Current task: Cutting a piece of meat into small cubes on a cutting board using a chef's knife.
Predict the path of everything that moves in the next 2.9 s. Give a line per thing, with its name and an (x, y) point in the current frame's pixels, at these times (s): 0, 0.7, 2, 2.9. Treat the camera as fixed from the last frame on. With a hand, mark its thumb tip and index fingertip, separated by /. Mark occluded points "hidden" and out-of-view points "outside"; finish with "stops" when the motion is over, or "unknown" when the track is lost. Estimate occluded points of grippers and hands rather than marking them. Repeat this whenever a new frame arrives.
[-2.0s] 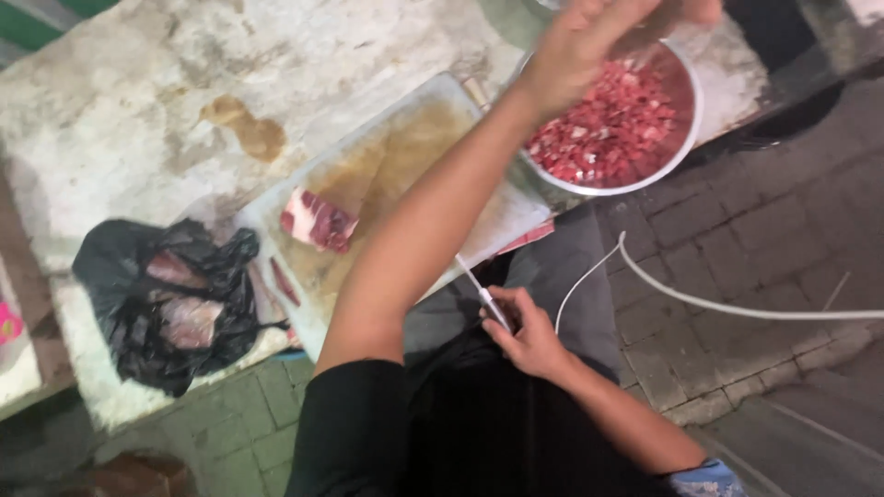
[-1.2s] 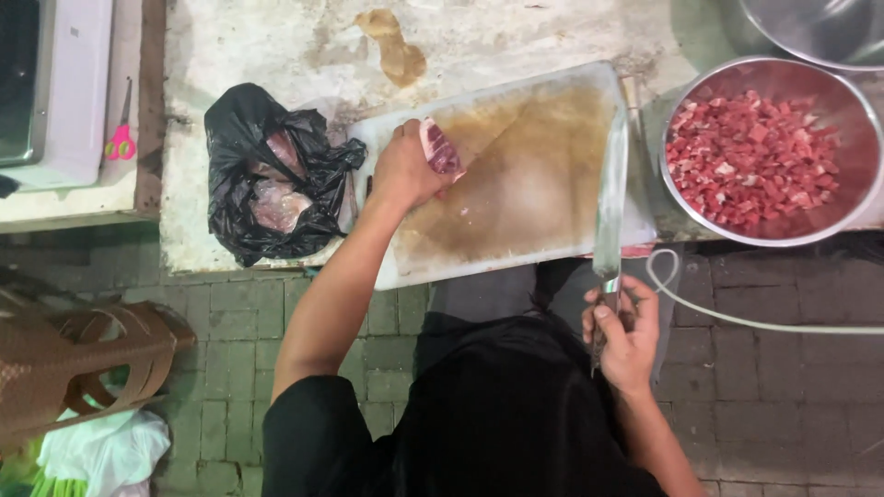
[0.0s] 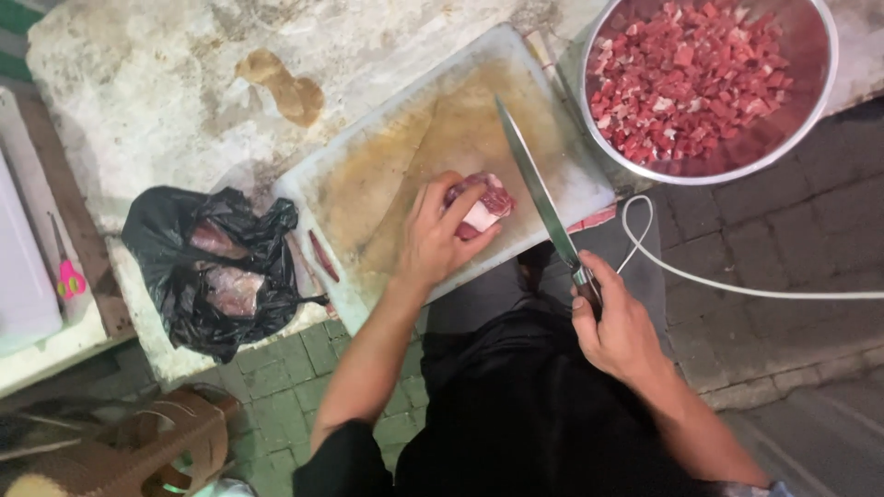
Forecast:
chef's knife: (544, 204) (513, 193) (481, 149) (476, 148)
large meat chunk with white fat: (481, 204) (478, 195) (477, 184) (472, 189)
left hand: (498, 225)/(482, 186) (496, 218)/(487, 200) (490, 201)/(480, 192) (492, 209)/(483, 191)
right hand: (577, 298)/(586, 254) (579, 305)/(564, 258) (543, 272)/(523, 220) (549, 265)/(522, 217)

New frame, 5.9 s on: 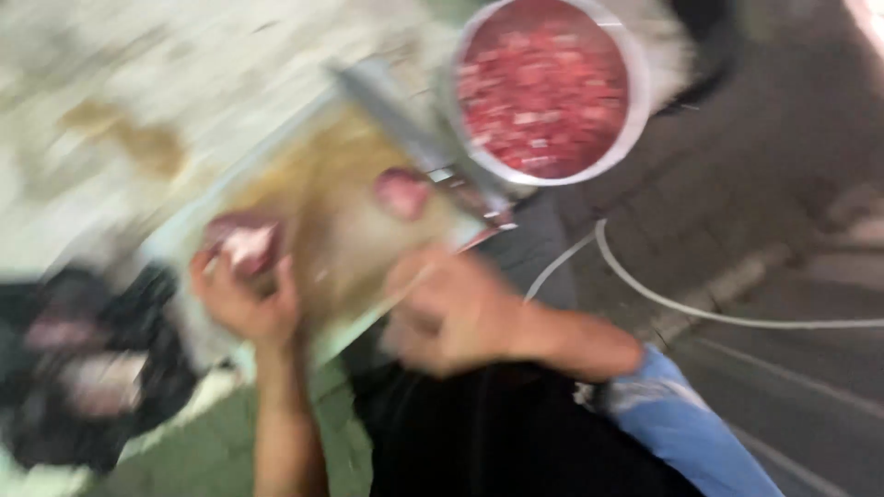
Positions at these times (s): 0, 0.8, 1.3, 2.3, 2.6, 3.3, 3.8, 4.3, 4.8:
chef's knife: (412, 138) (450, 159) (431, 206) (405, 197) (425, 222) (377, 174) stops
large meat chunk with white fat: (245, 244) (235, 229) stops
small slice of red meat: (402, 192) (409, 194) (387, 219) (400, 203) stops
left hand: (283, 262)/(235, 253) (418, 207)/(412, 164) (406, 248)/(403, 233) (416, 229)/(405, 211) (415, 228)/(406, 208) (416, 229)/(405, 210) stops
right hand: (400, 343)/(386, 309) (507, 240)/(506, 208) (490, 280)/(497, 235) (475, 282)/(463, 242) (487, 293)/(470, 257) (443, 249)/(420, 214) stops

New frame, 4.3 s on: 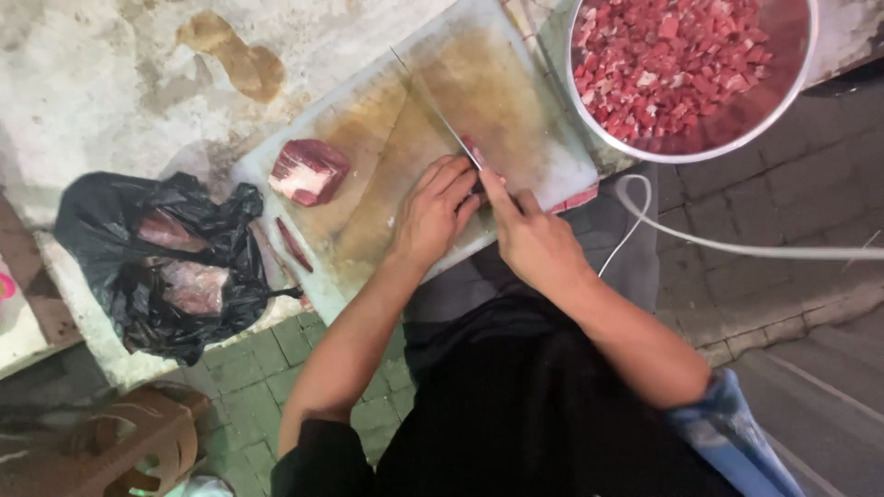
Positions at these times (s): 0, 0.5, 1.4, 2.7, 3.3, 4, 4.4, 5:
chef's knife: (459, 141) (461, 137) (484, 178) (479, 173) (500, 199) (470, 128) (477, 136) (471, 180)
small slice of red meat: (474, 163) (474, 163) (469, 175) (469, 149) (472, 160) (456, 195) (460, 185) (460, 189)
left hand: (485, 198)/(480, 178) (482, 196)/(476, 180) (482, 202)/(479, 192) (480, 181)/(476, 168) (477, 180)/(472, 168) (439, 192)/(435, 187) (472, 206)/(467, 193) (470, 199)/(469, 191)
right hand: (504, 225)/(489, 182) (506, 224)/(493, 182) (533, 249)/(520, 211) (535, 250)/(519, 213) (547, 269)/(530, 231) (512, 206)/(506, 155) (516, 208)/(512, 159) (519, 255)/(509, 212)

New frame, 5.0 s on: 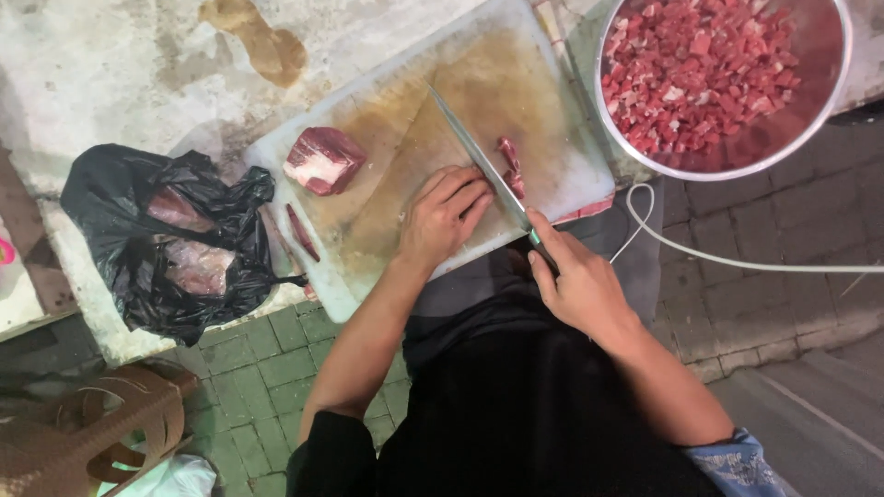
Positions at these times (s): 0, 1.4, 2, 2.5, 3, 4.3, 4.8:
chef's knife: (493, 177) (478, 158) (478, 164) (548, 154) (567, 166) (549, 181) (525, 198)
small slice of red meat: (483, 185) (478, 164) (475, 179) (474, 162) (385, 180) stops
thin strip of red meat: (511, 166) (511, 166) (511, 166) (511, 166) (511, 166) (492, 175) (495, 177)
left hand: (492, 197)/(490, 188) (485, 185)/(484, 180) (484, 196)/(478, 185) (487, 200)/(485, 189) (468, 193)/(501, 158) (499, 190)/(495, 177) (501, 184)/(502, 176)
right hand: (536, 256)/(529, 213) (525, 250)/(509, 204) (522, 239)/(513, 194) (579, 248)/(586, 203) (591, 254)/(599, 215) (581, 268)/(588, 227) (563, 277)/(560, 237)

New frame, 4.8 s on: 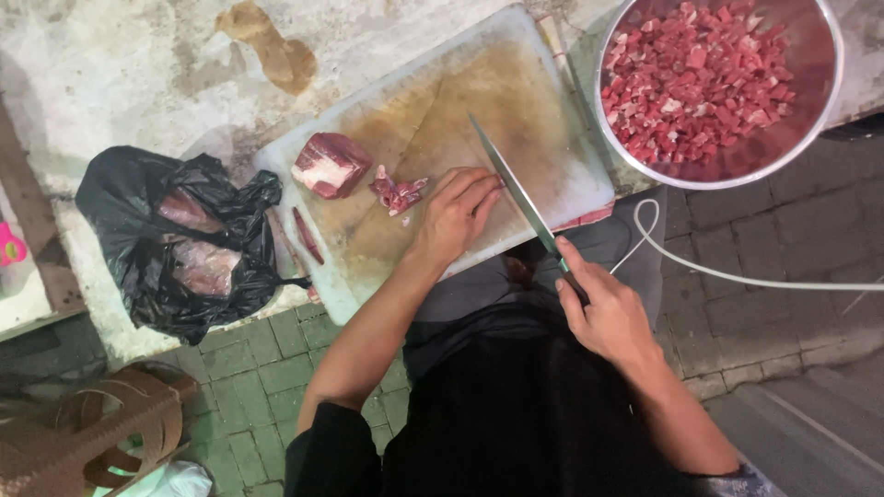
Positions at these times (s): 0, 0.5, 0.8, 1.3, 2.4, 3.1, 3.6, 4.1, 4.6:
chef's knife: (525, 204) (522, 201) (521, 204) (538, 225) (528, 213) (474, 139) (489, 174) (491, 177) (484, 168)
right hand: (562, 283)/(559, 244) (563, 282)/(555, 245) (562, 278)/(549, 243) (580, 307)/(574, 263) (573, 294)/(559, 251) (520, 212)/(503, 171) (537, 250)/(523, 211) (541, 262)/(525, 221) (530, 250)/(515, 207)

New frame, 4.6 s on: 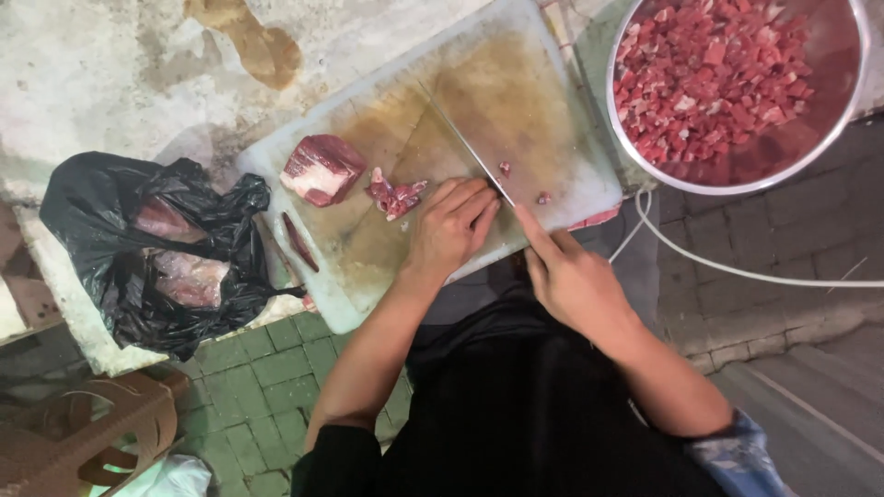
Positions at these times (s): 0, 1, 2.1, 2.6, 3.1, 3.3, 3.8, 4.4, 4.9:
chef's knife: (488, 173) (495, 178) (522, 228) (517, 221) (489, 183) (503, 205) (508, 207) (490, 161) (492, 209)
thin strip of red meat: (495, 189) (496, 197) (493, 207) (490, 203) (488, 197) (486, 192) (486, 196) (476, 220) (474, 214)
left hand: (495, 199)/(496, 198) (497, 204)/(497, 196) (493, 212)/(492, 205) (493, 209)/(493, 203) (491, 207)/(491, 201) (492, 207)/(491, 200) (489, 207)/(490, 199) (483, 216)/(485, 209) (481, 214)/(481, 211)
right hand: (537, 259)/(521, 215) (538, 263)/(525, 213) (568, 305)/(557, 258) (560, 302)/(550, 253) (535, 275)/(524, 230) (553, 297)/(539, 250) (560, 293)/(543, 247) (527, 233)/(512, 185) (544, 285)/(528, 241)

